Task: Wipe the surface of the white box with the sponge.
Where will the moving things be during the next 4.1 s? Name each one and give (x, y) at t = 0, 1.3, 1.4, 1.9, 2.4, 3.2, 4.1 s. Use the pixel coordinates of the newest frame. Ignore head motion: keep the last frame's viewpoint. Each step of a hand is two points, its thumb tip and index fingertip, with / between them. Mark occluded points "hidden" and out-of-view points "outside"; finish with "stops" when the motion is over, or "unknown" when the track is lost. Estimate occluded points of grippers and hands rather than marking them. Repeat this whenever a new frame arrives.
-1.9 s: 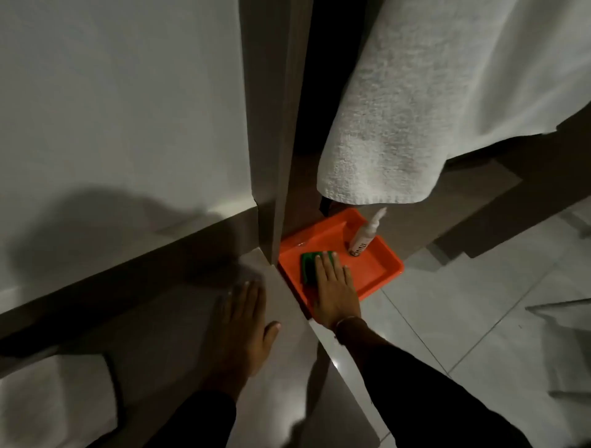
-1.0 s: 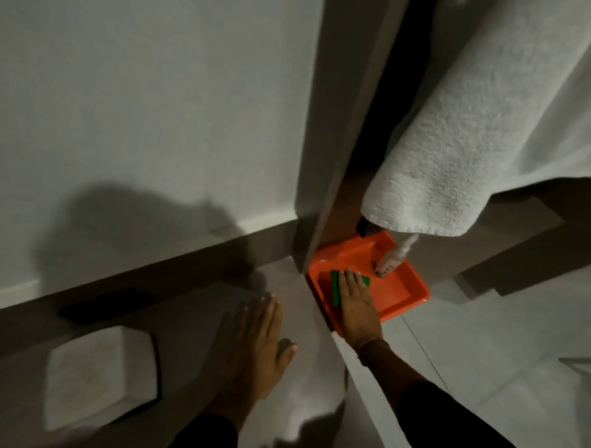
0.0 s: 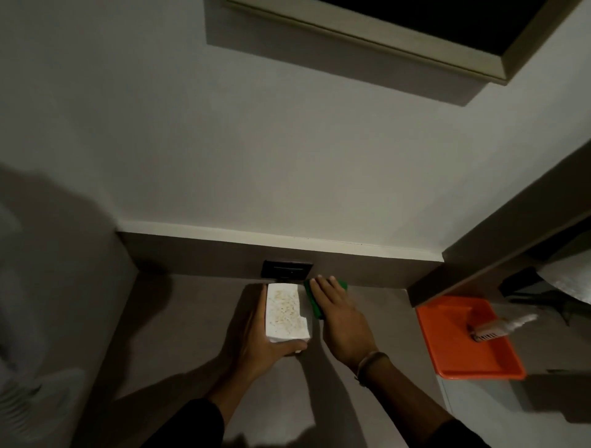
green sponge: (323, 297) (291, 292) (287, 306) (295, 298) (317, 296) (286, 294) (301, 287)
left hand: (307, 353)/(275, 293) (297, 340)/(264, 294) (287, 342)/(266, 305) unknown
right hand: (330, 311)/(314, 277) (291, 319)/(272, 284) (292, 339)/(264, 311) (304, 315)/(280, 289) (329, 308)/(303, 282) (287, 327)/(267, 297) (307, 302)/(287, 271)

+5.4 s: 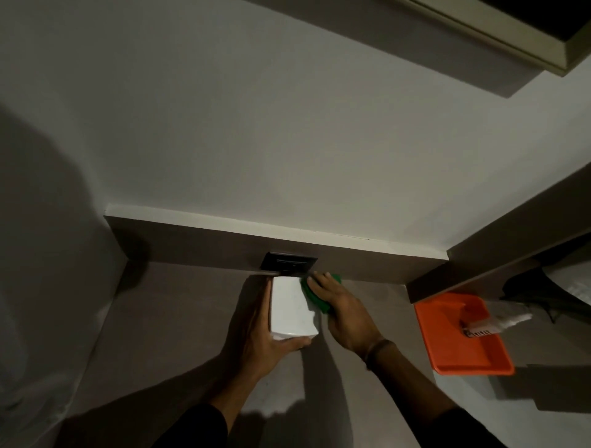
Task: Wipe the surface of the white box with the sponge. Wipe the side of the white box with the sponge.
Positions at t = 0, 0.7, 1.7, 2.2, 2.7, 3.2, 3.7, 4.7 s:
green sponge: (320, 292) (360, 358) (328, 339) (332, 329) (338, 317) (332, 332) (331, 327) (332, 337)
left hand: (312, 339)/(271, 287) (320, 298)/(309, 272) (333, 311)/(340, 292) (331, 309)/(337, 292) (328, 310)/(337, 293) (329, 309)/(335, 293) (321, 308)/(331, 295) (326, 309)/(337, 290)
right hand: (331, 306)/(309, 275) (362, 366)/(376, 337) (320, 362)/(345, 335) (318, 352)/(340, 325) (334, 318)/(344, 306) (335, 323)/(330, 324) (334, 323)/(333, 321) (325, 349)/(342, 327)

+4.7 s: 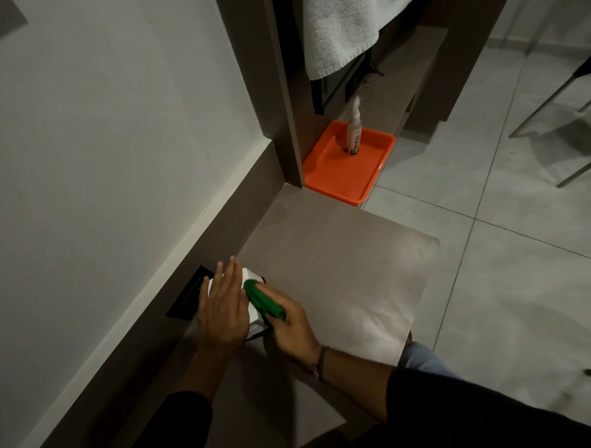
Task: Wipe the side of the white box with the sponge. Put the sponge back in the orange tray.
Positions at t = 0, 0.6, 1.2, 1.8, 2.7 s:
green sponge: (263, 300) (274, 322) (263, 289) (257, 301) (337, 162)
left hand: (241, 289)/(236, 264) (244, 287)/(236, 264) (243, 289)/(236, 266) (224, 298)/(205, 288) (328, 221)/(304, 212)
right hand: (269, 313)/(261, 285) (273, 325)/(266, 302) (260, 296)/(253, 276) (258, 306)/(238, 295) (339, 172)/(328, 158)

